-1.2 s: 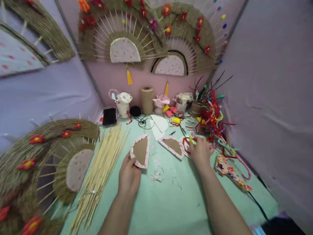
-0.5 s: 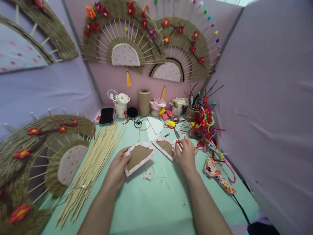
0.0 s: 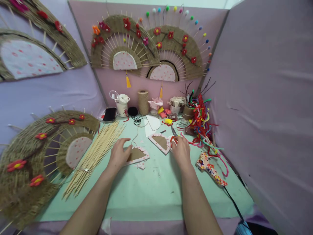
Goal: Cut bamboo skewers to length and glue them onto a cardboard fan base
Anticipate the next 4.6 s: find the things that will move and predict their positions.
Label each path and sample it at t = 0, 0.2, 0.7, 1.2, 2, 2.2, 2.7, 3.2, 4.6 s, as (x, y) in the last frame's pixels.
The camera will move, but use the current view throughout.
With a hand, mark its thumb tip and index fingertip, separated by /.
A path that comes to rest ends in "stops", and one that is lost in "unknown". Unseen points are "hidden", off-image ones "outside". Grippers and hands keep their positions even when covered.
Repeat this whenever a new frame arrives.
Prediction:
fabric-edged cardboard semicircle: (135, 155) (114, 170) stops
fabric-edged cardboard semicircle: (160, 142) (160, 142) (158, 142) (151, 141) (146, 156) (145, 155) (145, 154) (147, 158) (150, 169)
red and yellow handled scissors: (175, 136) (178, 138) (178, 138) (178, 138) (175, 138) (176, 146) (173, 155) (176, 160) (177, 166)
left hand: (130, 144)/(130, 139) (147, 149)/(146, 142) (155, 149)/(154, 141) (146, 134)/(148, 133) (141, 150)/(144, 143) (139, 149)/(142, 142) (138, 147)/(142, 143) (143, 151)/(146, 146) (146, 159)/(150, 155)
right hand: (173, 140)/(174, 138) (167, 142)/(170, 139) (161, 145)/(166, 138) (156, 140)/(156, 139) (176, 141)/(178, 141) (176, 151)/(178, 153) (170, 168)/(176, 151) (175, 168)/(179, 156) (179, 175)/(181, 167)

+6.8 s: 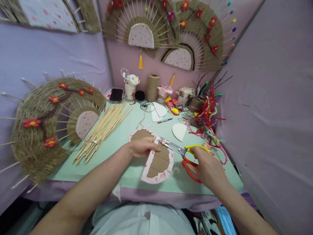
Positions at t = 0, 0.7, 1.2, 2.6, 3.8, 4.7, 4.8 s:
fabric-edged cardboard semicircle: (158, 162) (157, 163) (156, 161) (154, 133) (146, 124) (150, 130) (150, 131)
red and yellow handled scissors: (183, 152) (183, 153) (183, 152) (174, 132) (175, 133) (175, 141) (175, 141)
left hand: (162, 151)/(165, 147) (161, 152)/(164, 147) (161, 150)/(165, 146) (145, 118)/(151, 119) (144, 119)/(146, 116) (149, 122)/(152, 123) (149, 123)/(152, 124)
right hand: (184, 158)/(189, 152) (183, 159)/(190, 159) (183, 157)/(191, 159) (173, 131)/(172, 132) (177, 141)/(179, 136) (176, 148)/(178, 140) (176, 150)/(178, 141)

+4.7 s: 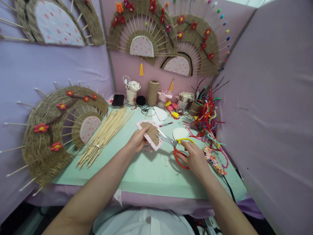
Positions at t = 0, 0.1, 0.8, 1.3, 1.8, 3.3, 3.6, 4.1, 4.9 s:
fabric-edged cardboard semicircle: (151, 134) (151, 135) (152, 135) (155, 140) (155, 143) (148, 128) (149, 129) (149, 130) (151, 133)
red and yellow handled scissors: (175, 144) (175, 145) (181, 143) (181, 149) (181, 153) (175, 144) (176, 146) (177, 149) (177, 150)
left hand: (150, 127)/(153, 127) (150, 127)/(153, 128) (150, 127)/(153, 127) (155, 132)/(157, 132) (157, 134)/(157, 134) (146, 121)/(151, 121) (147, 122)/(151, 122) (148, 122)/(151, 123) (149, 126)/(152, 126)
right hand: (176, 152)/(179, 143) (177, 153)/(179, 145) (180, 151)/(184, 148) (182, 157)/(184, 148) (184, 160)/(186, 156) (173, 151)/(178, 144) (176, 153)/(179, 146) (178, 157)/(181, 150) (180, 157)/(183, 157)

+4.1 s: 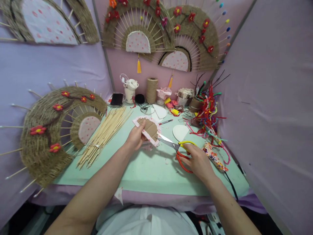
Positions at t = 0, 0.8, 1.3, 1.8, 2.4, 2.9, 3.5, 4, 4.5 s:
fabric-edged cardboard semicircle: (148, 129) (150, 132) (150, 129) (150, 128) (150, 127) (152, 130) (156, 135) (173, 122) (163, 134)
red and yellow handled scissors: (177, 147) (177, 148) (182, 141) (168, 138) (168, 137) (172, 135) (177, 130) (188, 121) (181, 128)
left hand: (146, 121)/(150, 122) (148, 124)/(151, 124) (145, 121)/(152, 121) (146, 121)/(153, 121) (147, 121)/(153, 121) (150, 123)/(155, 123) (148, 122)/(153, 123) (151, 129)/(150, 125) (154, 148)/(154, 150)
right hand: (178, 155)/(180, 148) (180, 155)/(183, 155) (179, 146)/(184, 148) (161, 141)/(166, 141) (161, 140)/(166, 141) (166, 137)/(170, 140) (169, 133)/(174, 134) (181, 122)/(187, 124) (177, 129)/(181, 130)

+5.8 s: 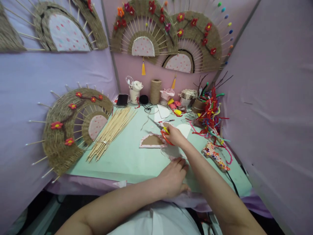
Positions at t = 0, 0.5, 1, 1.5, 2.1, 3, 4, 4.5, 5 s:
fabric-edged cardboard semicircle: (152, 141) (146, 139) (151, 134) (172, 131) (186, 129) (175, 137) (139, 118) (129, 116) (129, 118)
red and yellow handled scissors: (163, 129) (161, 127) (181, 122) (201, 123) (212, 123) (203, 128) (172, 125) (163, 130) (161, 131)
pink fabric scraps: (152, 145) (152, 145) (152, 145) (152, 145) (194, 171) hidden hidden hidden hidden
left hand: (194, 191)/(190, 166) (202, 213)/(202, 192) (137, 182)/(133, 166) (179, 153)/(181, 149) (195, 179)/(186, 154) (129, 190)/(129, 194) (144, 118)/(148, 117) (138, 114)/(140, 115) (137, 115)/(140, 117)
right hand: (162, 134)/(166, 133) (157, 137)/(164, 133) (170, 131)/(178, 127) (186, 130)/(191, 126) (195, 130)/(200, 126) (188, 136)/(194, 132) (164, 124)/(169, 127) (160, 134)/(165, 129) (158, 135)/(163, 131)

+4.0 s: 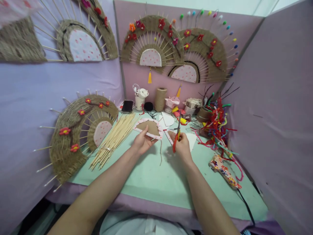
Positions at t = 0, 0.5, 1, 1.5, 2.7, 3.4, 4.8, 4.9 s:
fabric-edged cardboard semicircle: (149, 129) (142, 125) (141, 126) (141, 127) (145, 130) (139, 123) (151, 130) (154, 132)
red and yellow handled scissors: (178, 134) (168, 139) (167, 140) (165, 141) (168, 141) (170, 138) (170, 136) (169, 136)
left hand: (150, 126)/(154, 125) (144, 122)/(146, 123) (143, 122)/(146, 124) (143, 123)/(145, 126) (146, 127)/(149, 126) (138, 121)/(141, 120) (156, 131)/(156, 128) (161, 137)/(162, 132)
right hand: (170, 133)/(175, 136) (165, 143)/(170, 137) (163, 144)/(168, 140) (164, 145)/(168, 143) (164, 145)/(171, 142) (164, 142)/(171, 141) (168, 141)/(173, 138) (167, 142)/(171, 138)

